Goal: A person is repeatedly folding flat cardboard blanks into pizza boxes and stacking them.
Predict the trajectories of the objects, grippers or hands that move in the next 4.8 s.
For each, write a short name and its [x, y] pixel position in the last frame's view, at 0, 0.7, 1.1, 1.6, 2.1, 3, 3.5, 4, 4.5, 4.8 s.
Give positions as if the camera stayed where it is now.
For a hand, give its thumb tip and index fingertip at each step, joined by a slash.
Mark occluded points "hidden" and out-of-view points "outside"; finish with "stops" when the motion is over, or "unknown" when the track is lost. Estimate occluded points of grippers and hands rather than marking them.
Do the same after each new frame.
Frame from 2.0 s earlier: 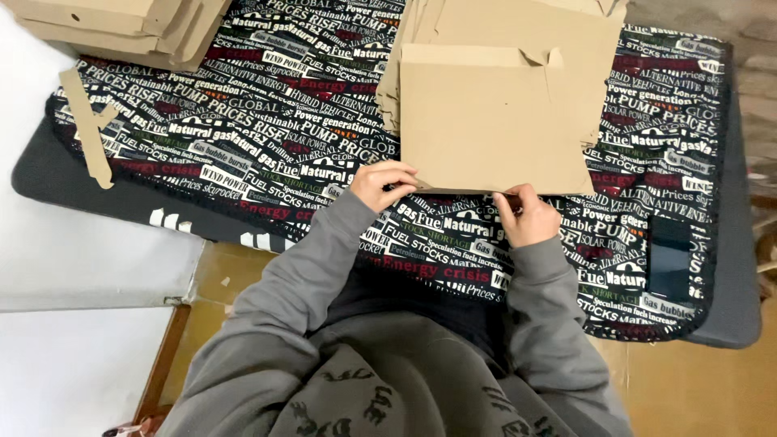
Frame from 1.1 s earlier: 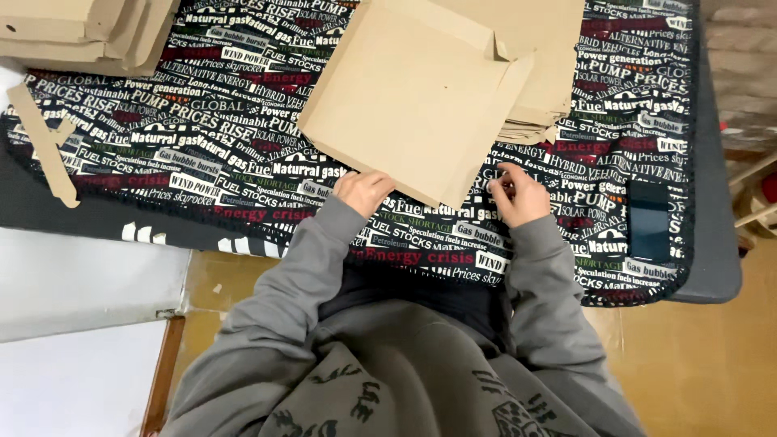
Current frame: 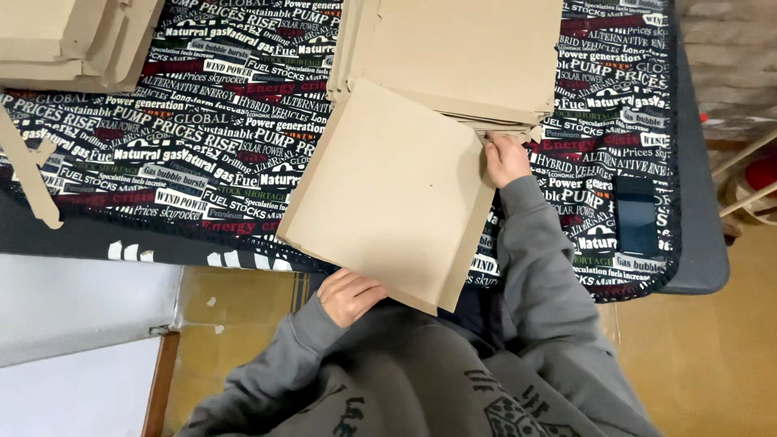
plain cardboard pizza box tray: [391, 197] [384, 196] [382, 195] [378, 194] [377, 192] [375, 196] [376, 199] [385, 201] [393, 184] [342, 157]
left hand: [386, 296]/[384, 292] [381, 293]/[379, 290] [381, 295]/[380, 292] [381, 293]/[380, 290] [382, 292]/[380, 289] [381, 290]/[383, 285] [388, 295]/[388, 282] [331, 207]/[322, 180] [309, 246]/[295, 195] [233, 218]/[233, 199]
right hand: [487, 145]/[487, 132] [495, 155]/[487, 124] [483, 132]/[477, 130] [484, 122]/[485, 117] [481, 123]/[486, 121] [479, 124]/[469, 124] [475, 131]/[463, 136] [457, 152]/[468, 141] [488, 117]/[490, 113] [501, 113]/[503, 100]

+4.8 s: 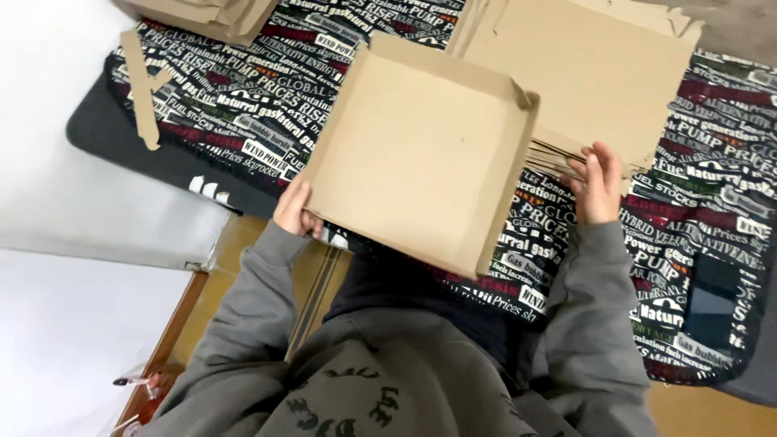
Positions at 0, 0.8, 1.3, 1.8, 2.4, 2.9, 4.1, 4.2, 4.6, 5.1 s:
plain cardboard pizza box tray: [420, 155] [293, 95] [303, 94] stops
cardboard pizza box half with finger hole: [577, 75] [577, 75] [590, 72] [589, 88] [542, 128] [541, 131] [489, 216] stops
left hand: [307, 183]/[310, 166] [380, 91]/[377, 76] [475, 100]/[460, 103] [474, 113]/[474, 111] [434, 196]/[441, 192] [451, 201]/[453, 199] [371, 253]/[377, 252] stops
right hand: [594, 156]/[599, 143] [555, 235]/[563, 218] [549, 236]/[552, 222] [568, 228]/[601, 204] [539, 207]/[551, 208] [530, 212]/[542, 215] [606, 173]/[604, 173] [609, 171]/[613, 171] [616, 161]/[614, 155] [611, 159]/[595, 149]

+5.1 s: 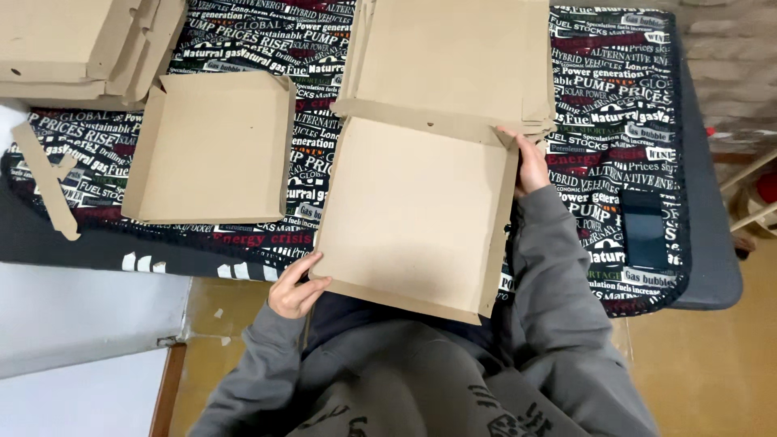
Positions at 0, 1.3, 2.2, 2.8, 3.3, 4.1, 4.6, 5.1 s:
cardboard pizza box half with finger hole: [415, 216] [419, 214] [420, 215] [417, 214] [416, 215] [430, 218] [419, 159] [419, 185]
left hand: [325, 283]/[330, 281] [349, 120]/[351, 118] [350, 116]/[352, 116] [356, 117]/[355, 112] [355, 116]/[355, 111] [350, 150]/[359, 140] [292, 156]/[297, 144] [312, 221]/[310, 203]
right hand: [518, 131]/[503, 125] [511, 139]/[498, 130] [509, 138]/[499, 129] [508, 137]/[499, 127] [510, 138]/[500, 129] [506, 113]/[493, 105] [569, 135]/[551, 123] [524, 152]/[530, 131]

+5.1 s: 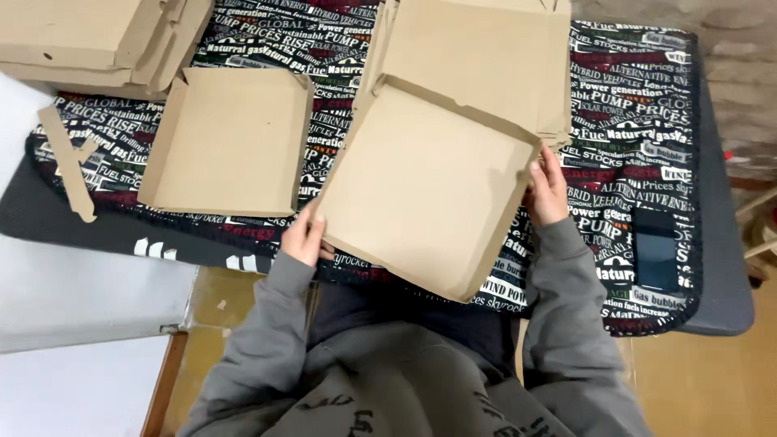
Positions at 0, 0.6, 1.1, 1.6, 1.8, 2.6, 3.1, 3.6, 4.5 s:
plain cardboard pizza box tray: [227, 142] [227, 143] [299, 130] [511, 185] [475, 188] [423, 189] [424, 200] [431, 219] [410, 244]
cardboard pizza box half with finger hole: [427, 188] [437, 207] [370, 176] [370, 176] [370, 176] [327, 192] [333, 196] hidden hidden
left hand: [320, 217]/[319, 199] [292, 200]/[286, 204] [243, 266]/[236, 244] [386, 251]/[382, 216] [374, 240]/[355, 205] [327, 239]/[310, 219] [327, 247]/[305, 228] [330, 254]/[331, 236] [314, 164]/[300, 129]
right hand: [535, 162]/[542, 141] [533, 166]/[541, 151] [539, 221]/[564, 186] [565, 263]/[582, 247] [534, 252]/[544, 240] [498, 247]/[518, 222] [512, 237]/[518, 225] [517, 262]/[523, 239] [503, 264]/[509, 236]

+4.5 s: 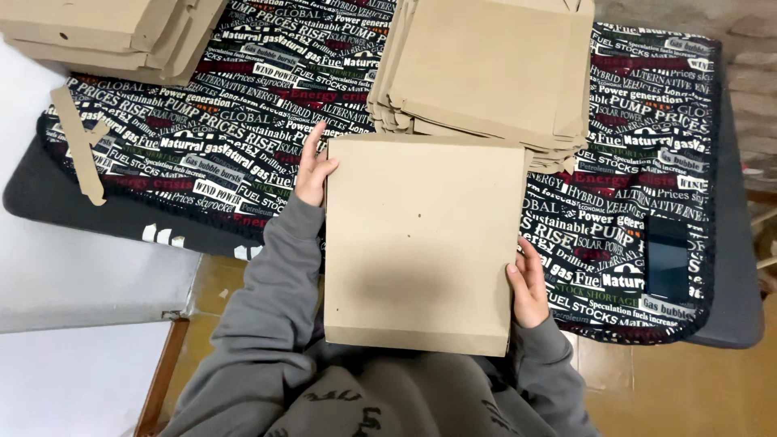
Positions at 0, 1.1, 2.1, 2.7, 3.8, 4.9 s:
plain cardboard pizza box tray: [421, 243] [408, 269] [368, 137] [306, 104] [256, 54] [263, 35]
left hand: [329, 158]/[316, 121] [323, 189]/[324, 174] [266, 157]/[253, 151] [229, 136]/[197, 129] [315, 132]/[306, 105] [318, 126]/[311, 100]
right hand: [513, 267]/[520, 240] [503, 296]/[507, 254] [454, 179]/[470, 156] [365, 130]/[394, 107] [346, 136]/[344, 121] [352, 16]/outside

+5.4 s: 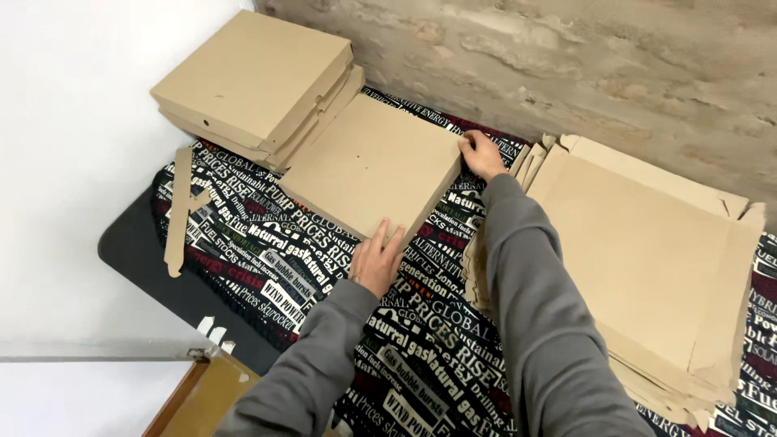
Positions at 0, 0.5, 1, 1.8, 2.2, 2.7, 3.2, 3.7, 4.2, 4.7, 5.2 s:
plain cardboard pizza box blank: [643, 261] [643, 261] [607, 258] [601, 297] [580, 348] [575, 343] [528, 388] [492, 398] [490, 399] [485, 411] [483, 425]
left hand: [402, 252]/[402, 228] [414, 231]/[412, 205] [470, 261]/[480, 257] [472, 313]/[480, 312] [465, 373]/[469, 376] [445, 360]/[448, 355] [392, 367]/[391, 368] [361, 400]/[359, 403] [365, 409]/[363, 413] [369, 413]/[370, 409] [362, 429]/[356, 433]
right hand: [460, 139]/[464, 132] [496, 178]/[496, 160] [612, 336]/[618, 309] [612, 370]/[611, 359] [574, 435]/[570, 420] outside/[559, 436] outside/[668, 431] [634, 373]/[659, 365] [643, 360]/[639, 347] [637, 375]/[606, 353] [672, 391]/[657, 371]

